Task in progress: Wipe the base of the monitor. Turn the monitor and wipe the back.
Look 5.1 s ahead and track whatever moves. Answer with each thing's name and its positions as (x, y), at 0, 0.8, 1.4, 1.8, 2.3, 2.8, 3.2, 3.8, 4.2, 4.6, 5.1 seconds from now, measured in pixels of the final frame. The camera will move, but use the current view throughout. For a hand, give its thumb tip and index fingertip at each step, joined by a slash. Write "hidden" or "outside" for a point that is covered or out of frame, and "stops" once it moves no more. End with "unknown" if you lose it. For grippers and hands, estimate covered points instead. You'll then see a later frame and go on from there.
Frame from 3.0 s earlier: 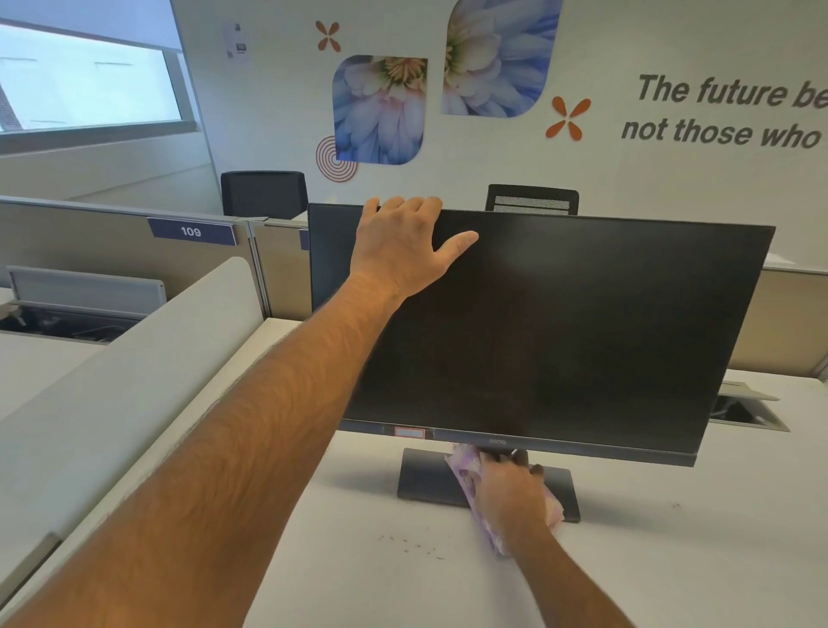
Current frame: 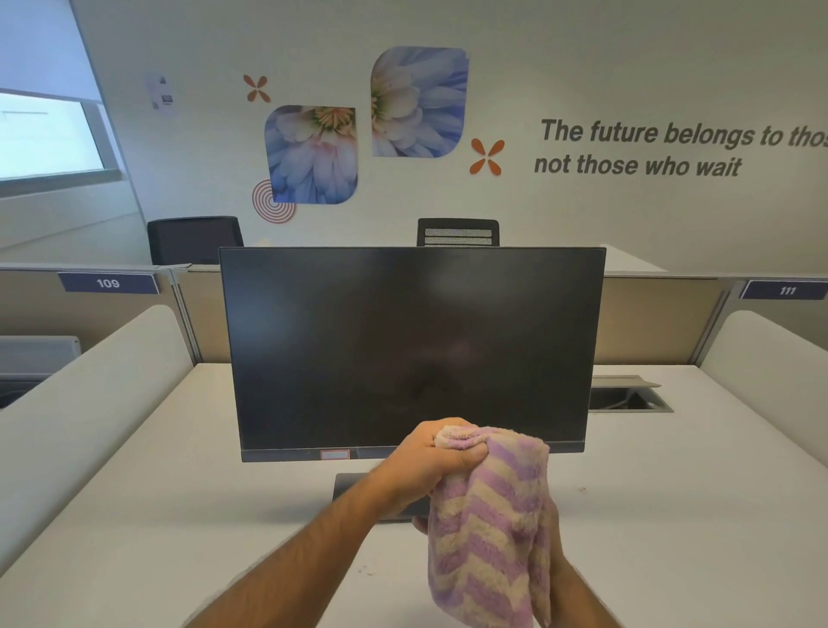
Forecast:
black computer monitor: (414, 356) (414, 356) (419, 354) (421, 354) (449, 392) (460, 422) (399, 386) (371, 386) (360, 378) (361, 364) (393, 345)
pink striped cloth: (492, 518) (565, 433) (634, 286) (624, 285) (665, 348) (684, 418) (507, 449) (507, 251) (469, 255) (485, 258) (515, 264)
left hand: (489, 445)/(487, 441) (495, 344)/(469, 320) (447, 266)/(400, 252) (434, 256)/(401, 253) (425, 241)/(402, 266) (447, 240)/(426, 283) (434, 234)/(436, 234) (427, 271)/(414, 280) (414, 269)/(399, 279) (395, 273)/(399, 262) (378, 261)/(404, 248)

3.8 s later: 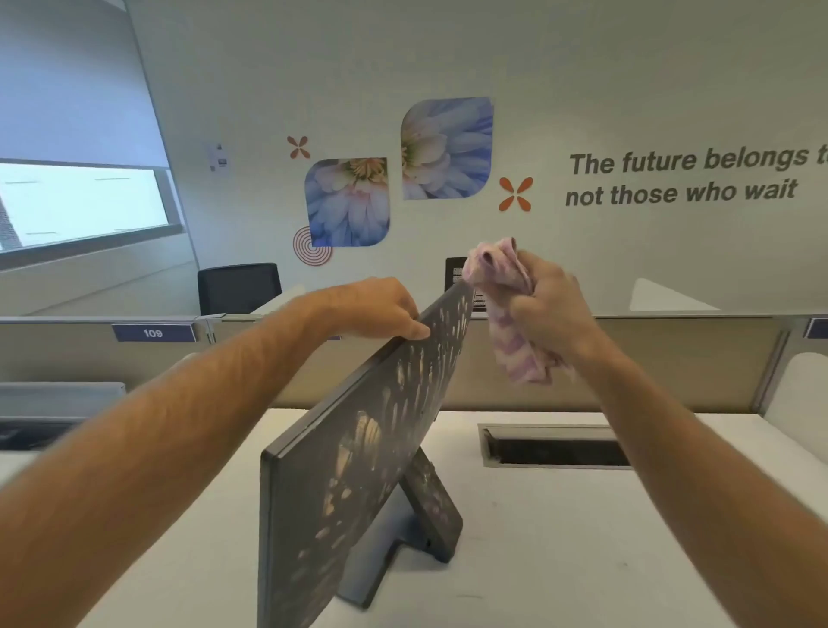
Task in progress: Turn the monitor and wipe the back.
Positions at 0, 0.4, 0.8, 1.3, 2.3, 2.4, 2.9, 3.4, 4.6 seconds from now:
black computer monitor: (375, 447) (365, 437) (366, 422) (400, 402) (425, 389) stops
pink striped cloth: (508, 308) (476, 308) (491, 312) (523, 318) (651, 361) (643, 371) (601, 397) (598, 375) (583, 432)
left hand: (428, 328)/(418, 336) (415, 327)/(403, 335) (396, 331)/(403, 318) (382, 318)/(409, 303) (437, 290)/(419, 313) (453, 280)/(444, 296) (454, 291)/(450, 287) (454, 293)/(449, 291) (450, 292)/(442, 296)
right hand: (482, 281)/(482, 268) (452, 297)/(440, 287) (454, 293)/(454, 292) (474, 300)/(484, 292) (670, 313)/(675, 327) (656, 327)/(672, 335) (616, 356)/(636, 353) (611, 345)/(635, 340) (569, 436)/(594, 413)

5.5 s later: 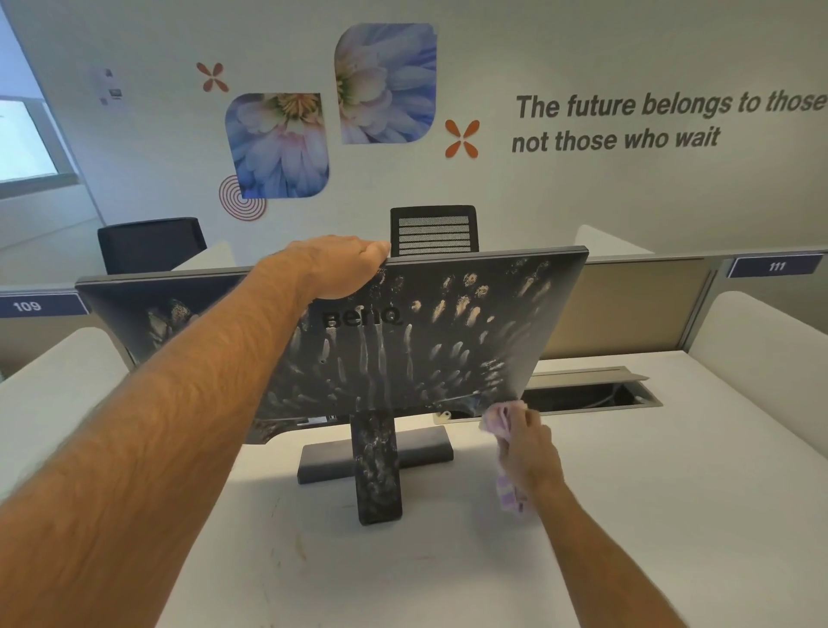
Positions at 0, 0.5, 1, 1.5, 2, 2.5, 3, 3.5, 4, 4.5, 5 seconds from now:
pink striped cloth: (506, 447) (471, 431) (465, 449) (474, 432) (480, 409) (521, 383) (534, 336) (535, 350) (540, 319) (553, 262) (533, 309)
right hand: (495, 436)/(507, 415) (478, 403)/(499, 398) (470, 417)/(486, 414) (485, 398)/(508, 396) (470, 412)/(502, 385) (502, 390)/(542, 357) (531, 373)/(542, 336) (539, 381)/(529, 346) (548, 336)/(533, 309) (552, 283)/(548, 244) (534, 348)/(522, 317)

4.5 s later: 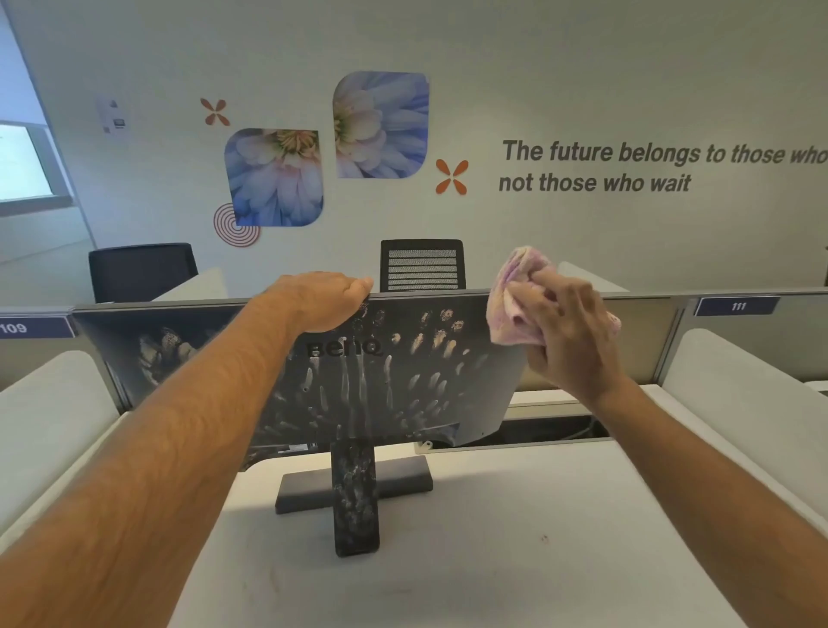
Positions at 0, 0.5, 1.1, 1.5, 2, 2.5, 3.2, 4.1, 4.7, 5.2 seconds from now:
pink striped cloth: (523, 300) (506, 343) (487, 425) (477, 452) (464, 481) (446, 459) (434, 460) (424, 472) (432, 458) (454, 377)
left hand: (371, 277)/(360, 279) (370, 278)/(358, 280) (368, 276)/(354, 279) (368, 277)/(353, 281) (366, 277)/(354, 279) (366, 277)/(354, 280) (366, 277)/(356, 281) (366, 278)/(357, 282) (366, 278)/(359, 285) (347, 279)/(317, 271)
right hand: (522, 320)/(518, 285) (507, 380)/(495, 350) (496, 453)/(476, 416) (489, 497)/(470, 449) (474, 512)/(451, 479) (455, 490)/(445, 450) (444, 493)/(431, 453) (427, 504)/(411, 461) (437, 475)/(434, 437) (453, 401)/(451, 357)

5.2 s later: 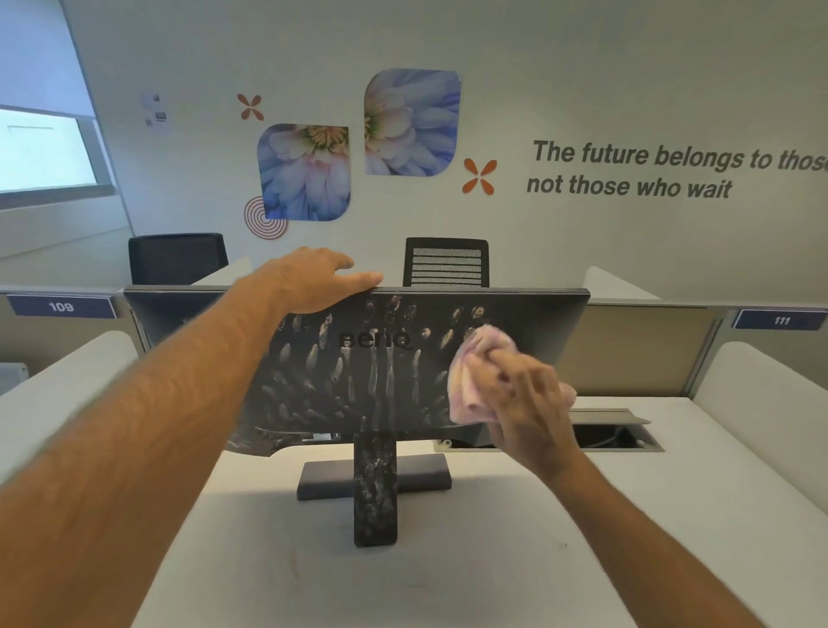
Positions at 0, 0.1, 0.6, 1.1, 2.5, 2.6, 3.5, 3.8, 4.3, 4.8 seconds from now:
pink striped cloth: (481, 375) (482, 377) (506, 352) (478, 340) (466, 430) (459, 423) (458, 454) (464, 455) (447, 360) (416, 394)
left hand: (381, 273)/(350, 264) (363, 271)/(330, 274) (349, 273)/(322, 283) (348, 274)/(323, 286) (347, 272)/(324, 287) (348, 271)/(324, 288) (347, 273)/(324, 287) (346, 274)/(322, 285) (330, 272)/(304, 266) (291, 275)/(271, 277)
right hand: (479, 400)/(480, 356) (486, 390)/(492, 347) (495, 361)/(518, 322) (463, 371)/(469, 328) (475, 451)/(446, 422) (465, 443)/(443, 411) (473, 481)/(447, 450) (477, 482)/(443, 446) (445, 400)/(433, 356) (423, 418)/(399, 374)

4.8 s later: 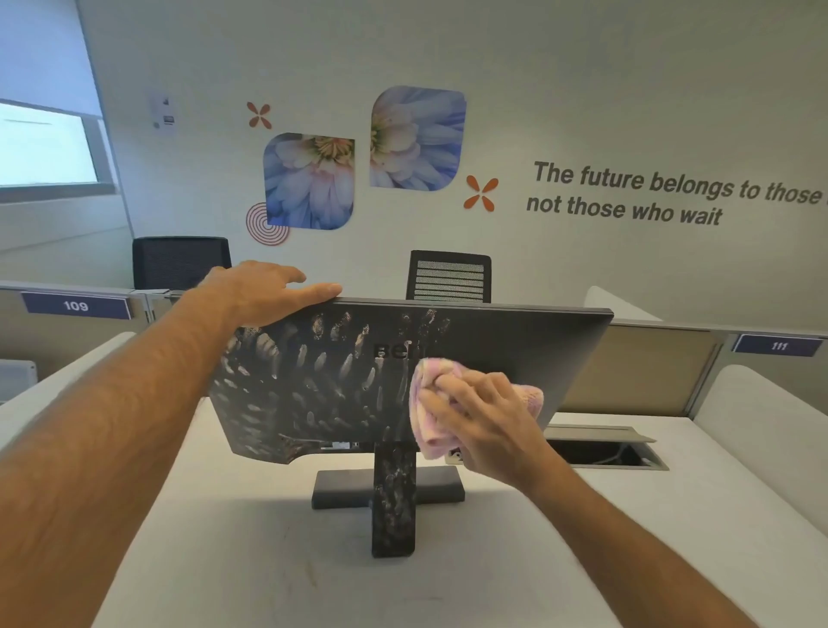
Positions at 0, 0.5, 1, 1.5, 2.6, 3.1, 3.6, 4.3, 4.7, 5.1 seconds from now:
pink striped cloth: (446, 405) (436, 386) (462, 338) (435, 334) (421, 440) (446, 405) (445, 381) (411, 351) (425, 336) (464, 366)
right hand: (450, 430)/(432, 386) (442, 400)/(438, 352) (450, 355)/(468, 303) (426, 375)/(422, 324) (423, 461)/(399, 426) (443, 428)/(437, 393) (444, 406)/(436, 364) (397, 389)/(398, 336) (416, 375)/(417, 324) (453, 404)/(459, 363)

